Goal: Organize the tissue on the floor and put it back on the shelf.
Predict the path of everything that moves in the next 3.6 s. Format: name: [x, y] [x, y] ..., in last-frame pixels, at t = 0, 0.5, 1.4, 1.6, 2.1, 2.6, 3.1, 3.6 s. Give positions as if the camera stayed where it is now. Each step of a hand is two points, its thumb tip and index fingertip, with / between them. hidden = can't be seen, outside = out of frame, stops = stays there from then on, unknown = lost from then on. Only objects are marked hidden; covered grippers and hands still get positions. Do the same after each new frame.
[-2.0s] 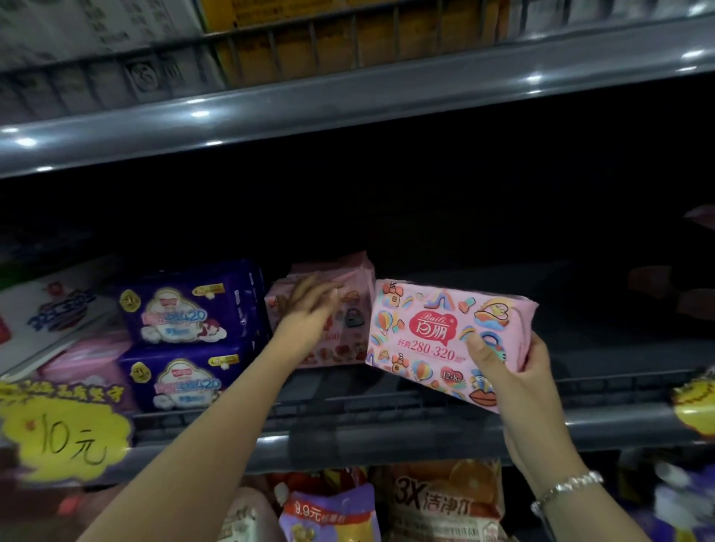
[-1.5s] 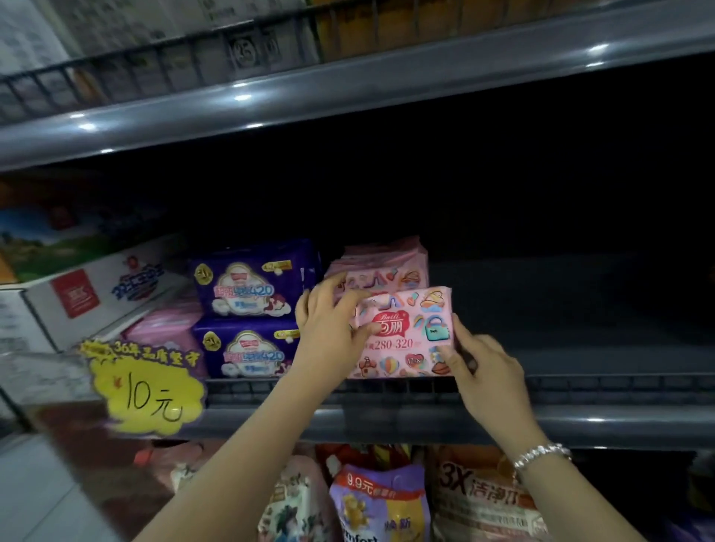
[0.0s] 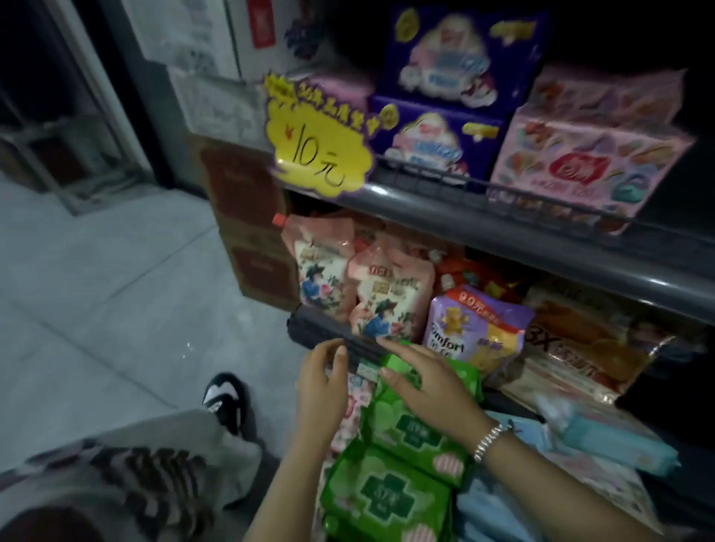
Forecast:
pink patterned tissue pack: [357, 400] [357, 400] [343, 429] [326, 416] [302, 344] [430, 300] [458, 430] [460, 436]
pink 430 tissue pack: hidden [312, 490] [313, 497] [305, 496] [270, 421] [315, 377] [380, 441] [385, 456]
left hand: [341, 348]/[348, 343] [299, 436]/[302, 445] [295, 484]/[299, 487] [285, 481]/[285, 491] [248, 403]/[255, 411] [291, 303]/[284, 333] [358, 377]/[346, 388] [398, 427]/[388, 428]
right hand: [377, 366]/[373, 334] [315, 418]/[315, 399] [324, 420]/[325, 407] [314, 404]/[316, 397] [288, 330]/[295, 329] [439, 282]/[439, 288] [483, 420]/[483, 420] [463, 450]/[456, 421]

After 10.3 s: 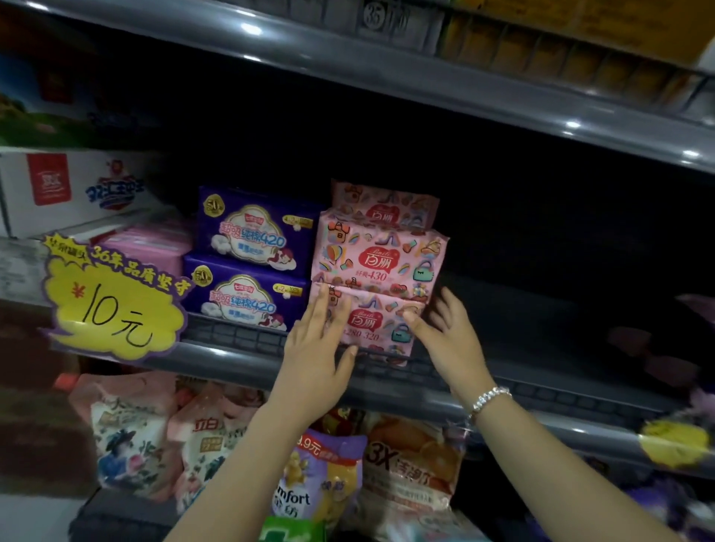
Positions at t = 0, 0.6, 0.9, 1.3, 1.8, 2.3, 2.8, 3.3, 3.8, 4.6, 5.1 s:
pair of green tissue packs: hidden outside outside outside outside outside outside [315, 532] [560, 398] [518, 337] [491, 322]
left hand: [354, 340]/[345, 289] [333, 500]/[334, 466] outside/[273, 540] outside outside outside outside/[216, 520] outside/[268, 475] [540, 406]/[510, 349] [536, 313]/[458, 287] [485, 339]/[462, 284]
right hand: [403, 313]/[436, 283] [372, 541]/[372, 524] outside outside outside outside outside/[287, 531] outside/[368, 480] [613, 422]/[602, 373] [565, 322]/[537, 320] [509, 338]/[530, 303]

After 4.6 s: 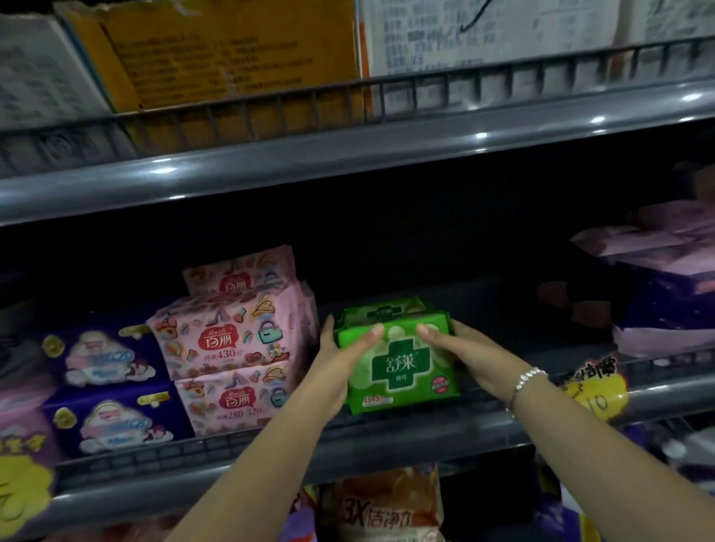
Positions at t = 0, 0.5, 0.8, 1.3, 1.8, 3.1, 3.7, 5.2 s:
pair of green tissue packs: [395, 354] [388, 340] [384, 327] [361, 327] [359, 326] [347, 331] stops
left hand: [389, 330]/[340, 320] [380, 363]/[347, 315] [375, 341]/[339, 300] [350, 329]/[333, 293] [349, 325]/[343, 293] outside outside outside
right hand: [415, 330]/[411, 328] [402, 353]/[423, 305] [392, 342]/[407, 307] [368, 337]/[373, 315] [363, 321]/[368, 323] outside outside outside

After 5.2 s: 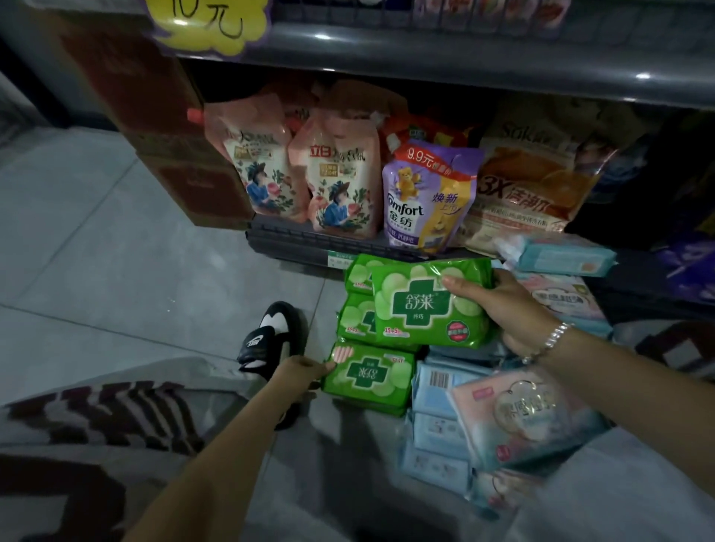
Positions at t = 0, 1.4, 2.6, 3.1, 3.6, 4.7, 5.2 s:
green tissue pack: [430, 302] [531, 198] outside outside outside outside outside
green tissue pack: [369, 375] [381, 268] outside outside outside outside outside
left hand: [335, 366]/[323, 377] [319, 229]/[325, 242] outside outside outside outside outside
right hand: [441, 283]/[444, 272] [562, 171]/[570, 153] outside outside outside outside outside

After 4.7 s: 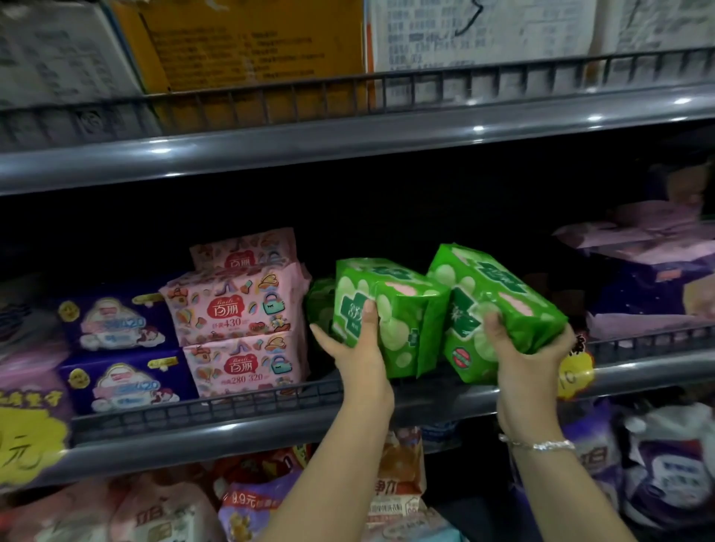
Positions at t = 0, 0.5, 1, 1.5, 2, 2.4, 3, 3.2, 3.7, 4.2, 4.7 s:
green tissue pack: [492, 315] [455, 321] [480, 323] [451, 325] [396, 307] [354, 267] [344, 258] [342, 257] [341, 263] [341, 263] hidden
green tissue pack: [389, 316] [385, 341] [346, 337] [353, 346] stops
left hand: [378, 296]/[316, 317] [401, 323]/[382, 294] [395, 317]/[372, 310] [364, 274]/[375, 279] [373, 309]/[343, 260] [354, 267]/[304, 237] [338, 264]/[306, 266] [347, 263]/[309, 257] [257, 430]/[264, 408] outside outside
right hand: [490, 316]/[546, 303] [444, 318]/[497, 302] [468, 320]/[529, 310] [460, 320]/[502, 300] [422, 304]/[447, 282] [377, 251]/[380, 244] [365, 272]/[373, 260] [372, 268]/[380, 260] [295, 443]/[289, 417] outside outside

